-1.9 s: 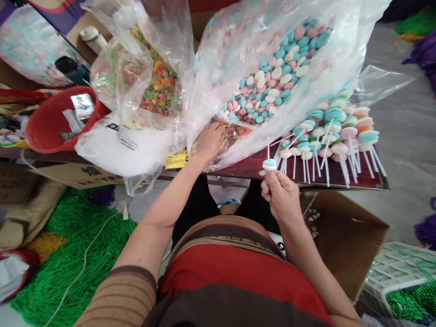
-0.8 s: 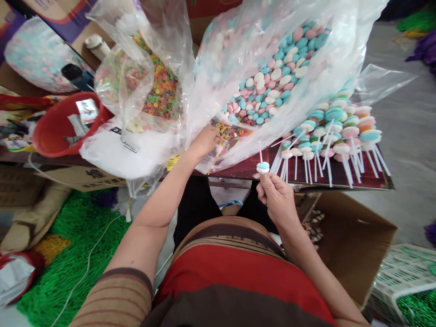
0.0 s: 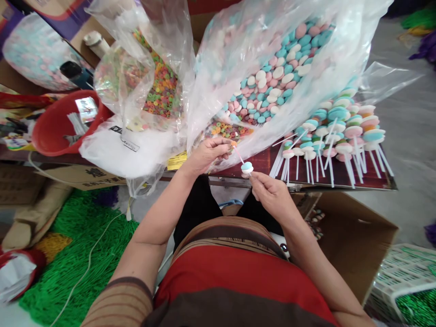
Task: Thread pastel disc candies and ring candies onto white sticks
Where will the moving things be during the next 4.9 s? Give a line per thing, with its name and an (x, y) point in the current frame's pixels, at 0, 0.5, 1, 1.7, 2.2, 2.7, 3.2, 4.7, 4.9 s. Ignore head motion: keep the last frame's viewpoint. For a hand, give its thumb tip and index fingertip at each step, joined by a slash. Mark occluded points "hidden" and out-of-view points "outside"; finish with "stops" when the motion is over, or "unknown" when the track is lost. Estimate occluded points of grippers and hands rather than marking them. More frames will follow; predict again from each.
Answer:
white stick with stacked candies: (247, 168) (245, 165) (247, 173) (251, 174) (259, 171) (272, 170) (262, 165) (274, 152) (273, 152)
orange ring candy: (233, 144) (242, 156) (242, 165) (245, 165) (258, 168) (271, 167) (260, 160) (274, 145) (272, 146)
green ring candy: hidden hidden (235, 145) (238, 150) (257, 164) (270, 163) (257, 156) (273, 142) (272, 143)
pink disc candy: hidden hidden hidden hidden hidden hidden (243, 130) (253, 160) (257, 162)
left hand: (231, 147)/(233, 147) (243, 158)/(240, 157) (240, 142)/(236, 146) (244, 145)/(237, 151) (258, 147)/(255, 149) (239, 109)/(239, 107) (243, 125)/(239, 124) (260, 163)/(249, 160) (259, 164)/(254, 159)
right hand: (251, 177)/(242, 181) (247, 173)/(242, 180) (248, 179)/(242, 186) (252, 181)/(245, 187) (257, 174)/(253, 183) (272, 175)/(262, 182) (261, 172)/(250, 178) (258, 161)/(252, 163) (260, 160)/(251, 163)

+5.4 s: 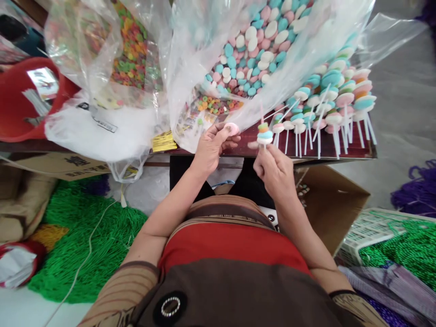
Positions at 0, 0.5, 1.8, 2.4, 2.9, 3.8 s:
white stick with stacked candies: (264, 137) (246, 156) (244, 152) (254, 150) (250, 151) (241, 149)
orange ring candy: (264, 130) (243, 151) hidden (253, 147) (248, 147) (238, 147)
green ring candy: (263, 126) (242, 147) hidden hidden hidden hidden
pink disc candy: (231, 129) (233, 129) (241, 140) (251, 139) (246, 140) (233, 141)
left hand: (233, 122)/(232, 127) (233, 125)/(231, 127) (240, 143)/(246, 138) (198, 119)/(201, 117) (210, 97)/(209, 93) (223, 121)/(219, 127)
right hand: (258, 145)/(245, 151) (244, 163)/(234, 167) (245, 153)/(242, 163) (253, 153)/(247, 162) (251, 155)/(245, 163) (245, 156)/(240, 163)

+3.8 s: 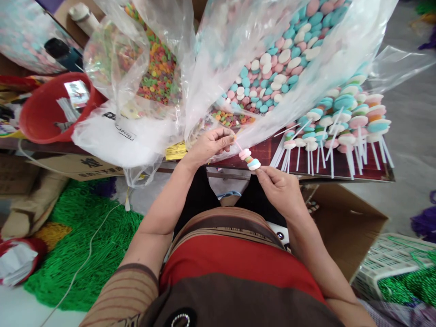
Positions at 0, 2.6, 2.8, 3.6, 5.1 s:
white stick with stacked candies: (253, 163) (273, 158) (272, 160) (252, 119) (262, 131)
orange ring candy: (250, 161) (273, 158) (272, 159) hidden (262, 127)
pink disc candy: (245, 154) (272, 151) (271, 152) (249, 107) (263, 118)
small yellow-orange ring candy: (232, 137) (273, 145) (272, 146) (249, 101) (263, 111)
white disc candy: hidden hidden hidden (235, 123) (242, 144)
left hand: (238, 136)/(232, 140) (244, 97)/(245, 93) unknown
right hand: (257, 171)/(251, 177) (270, 163)/(261, 170) (269, 164)/(261, 171) (240, 125)/(239, 125) (244, 137)/(252, 145)

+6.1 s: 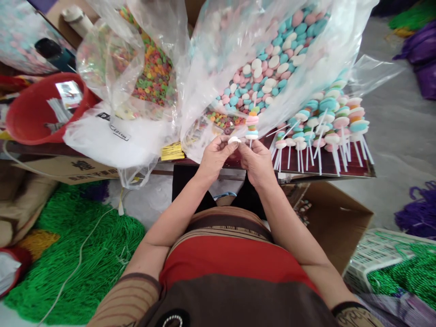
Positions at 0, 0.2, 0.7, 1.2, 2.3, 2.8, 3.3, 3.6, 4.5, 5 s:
white stick with stacked candies: (252, 132) (251, 139) (241, 161) (243, 164) (238, 161) (334, 126) hidden hidden hidden hidden
orange ring candy: (252, 128) (251, 136) (239, 158) (241, 161) hidden hidden hidden hidden hidden hidden
pink disc candy: (253, 120) (251, 128) (236, 152) (237, 156) (235, 154) hidden hidden hidden hidden hidden
small yellow-orange ring candy: (253, 114) (250, 121) (233, 146) (234, 150) hidden hidden hidden hidden hidden hidden
white disc candy: (234, 141) (225, 136) (227, 133) (230, 137) (231, 141) hidden hidden hidden hidden hidden
thin white stick: hidden hidden hidden hidden hidden hidden hidden hidden (262, 143) (254, 164)
left hand: (240, 139)/(233, 140) (231, 131)/(226, 135) (228, 128)/(227, 130) (232, 139)/(232, 134) (239, 133)/(235, 145) (239, 128)/(237, 120) (221, 131)/(220, 130) (228, 139)/(230, 137) (249, 153)/(249, 150) (247, 176)/(245, 174)
right hand: (237, 137)/(241, 144) (246, 146)/(239, 157) (239, 168)/(232, 174) (242, 171)/(233, 178) (242, 162)/(236, 174) (314, 143)/(298, 147) (361, 118)/(348, 116) (267, 156)/(258, 156) (282, 163)/(271, 158) (260, 148)/(254, 145)

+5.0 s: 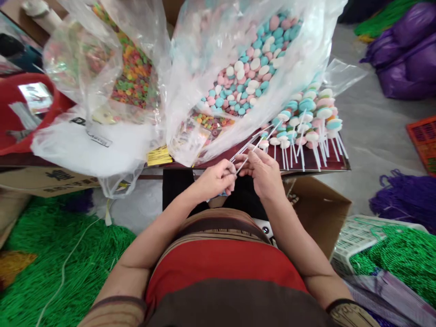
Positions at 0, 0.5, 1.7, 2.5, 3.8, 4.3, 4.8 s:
thin white stick: (242, 165) (239, 175) (236, 155) (252, 171) (256, 145) (246, 132) (239, 143)
blue disc candy: hidden hidden hidden hidden (219, 105) (223, 128) (226, 133)
left hand: (236, 178)/(233, 175) (234, 153)/(235, 154) (214, 154)/(212, 163) (219, 104)/(226, 106) (217, 97)/(218, 99) (224, 122)/(219, 124) (225, 122)/(220, 133)
right hand: (246, 149)/(241, 147) (230, 161)/(225, 167) (244, 151)/(233, 152) (245, 156)/(239, 154) (248, 129)/(243, 131) (230, 115)/(234, 128) (223, 133)/(223, 139)

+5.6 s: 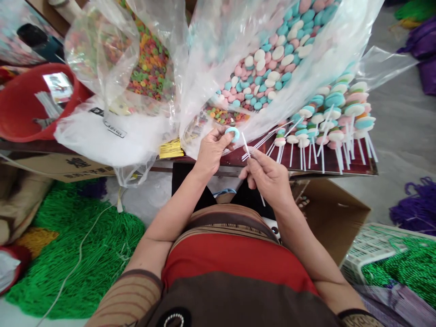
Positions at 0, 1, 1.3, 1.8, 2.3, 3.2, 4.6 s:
thin white stick: (253, 168) (250, 163) (250, 166) (260, 155) (260, 156) (244, 152) (244, 158)
blue disc candy: (232, 134) (237, 141) (242, 146) (260, 149) (259, 152) (242, 149) (242, 154)
orange ring candy: hidden hidden hidden hidden hidden (224, 123) (239, 149)
left hand: (239, 127)/(232, 132) (239, 141)/(239, 139) (246, 148)/(247, 146) (230, 127)/(231, 127) (210, 116)/(211, 112) (226, 121)/(222, 124) (241, 139)/(235, 141)
right hand: (247, 158)/(240, 147) (244, 164)/(236, 161) (246, 164)/(241, 171) (257, 153)/(251, 162) (257, 155)/(250, 165) (241, 153)/(235, 163) (242, 159)/(236, 169)

